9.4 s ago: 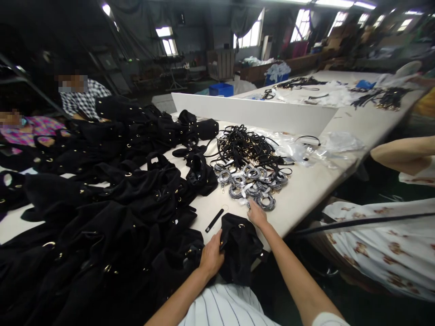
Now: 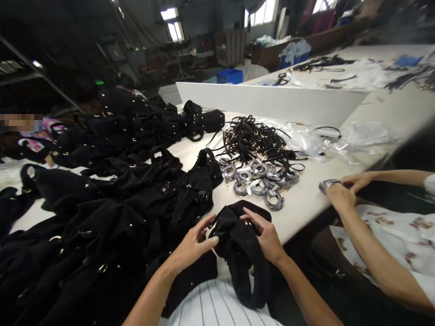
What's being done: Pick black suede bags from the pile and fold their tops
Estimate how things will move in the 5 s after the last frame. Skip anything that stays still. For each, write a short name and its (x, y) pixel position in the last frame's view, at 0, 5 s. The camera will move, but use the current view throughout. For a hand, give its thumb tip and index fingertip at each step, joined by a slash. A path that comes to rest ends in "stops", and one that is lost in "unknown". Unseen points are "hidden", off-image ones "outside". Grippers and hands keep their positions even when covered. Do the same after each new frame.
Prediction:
black suede bag: (241, 240) (200, 167)
left hand: (215, 238)/(219, 221) (188, 170)/(188, 162)

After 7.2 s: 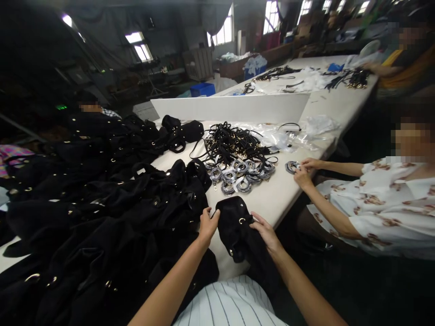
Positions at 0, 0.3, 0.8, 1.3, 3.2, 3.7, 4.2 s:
black suede bag: (238, 228) (233, 229) (231, 226) (233, 236) (227, 232) (221, 228) (204, 215)
left hand: (221, 211)/(214, 208) (226, 243)/(222, 225) (225, 227)/(228, 215) (211, 227)/(216, 216) (216, 235)/(219, 220) (206, 224)/(208, 205) (181, 208)/(178, 200)
right hand: (250, 224)/(251, 213) (245, 226)/(246, 214) (246, 232)/(246, 213) (243, 240)/(243, 222) (249, 180)/(245, 184) unknown

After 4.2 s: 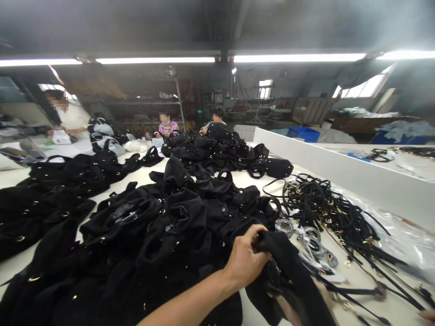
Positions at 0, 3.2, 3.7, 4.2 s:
black suede bag: (257, 164) (275, 168) (275, 217) outside
right hand: (284, 293)/(298, 284) (290, 158)/(290, 165) unknown

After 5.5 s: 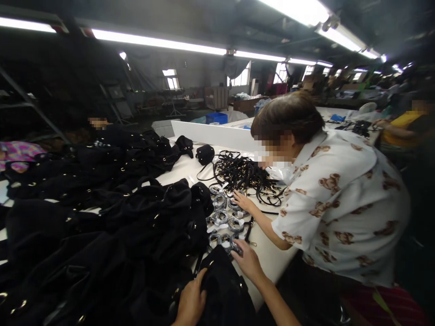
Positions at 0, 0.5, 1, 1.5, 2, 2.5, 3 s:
black suede bag: (224, 290) (224, 295) (222, 296) (226, 297) stops
coiled gray strap: (236, 247) (236, 252) (248, 261) (256, 239) (256, 249) (251, 246) (271, 221)
right hand: (233, 251)/(231, 240) (233, 261)/(226, 243) (247, 269)/(244, 253) (251, 243)/(249, 243) (261, 252)/(257, 249) (250, 249)/(247, 241) (276, 221)/(273, 221)

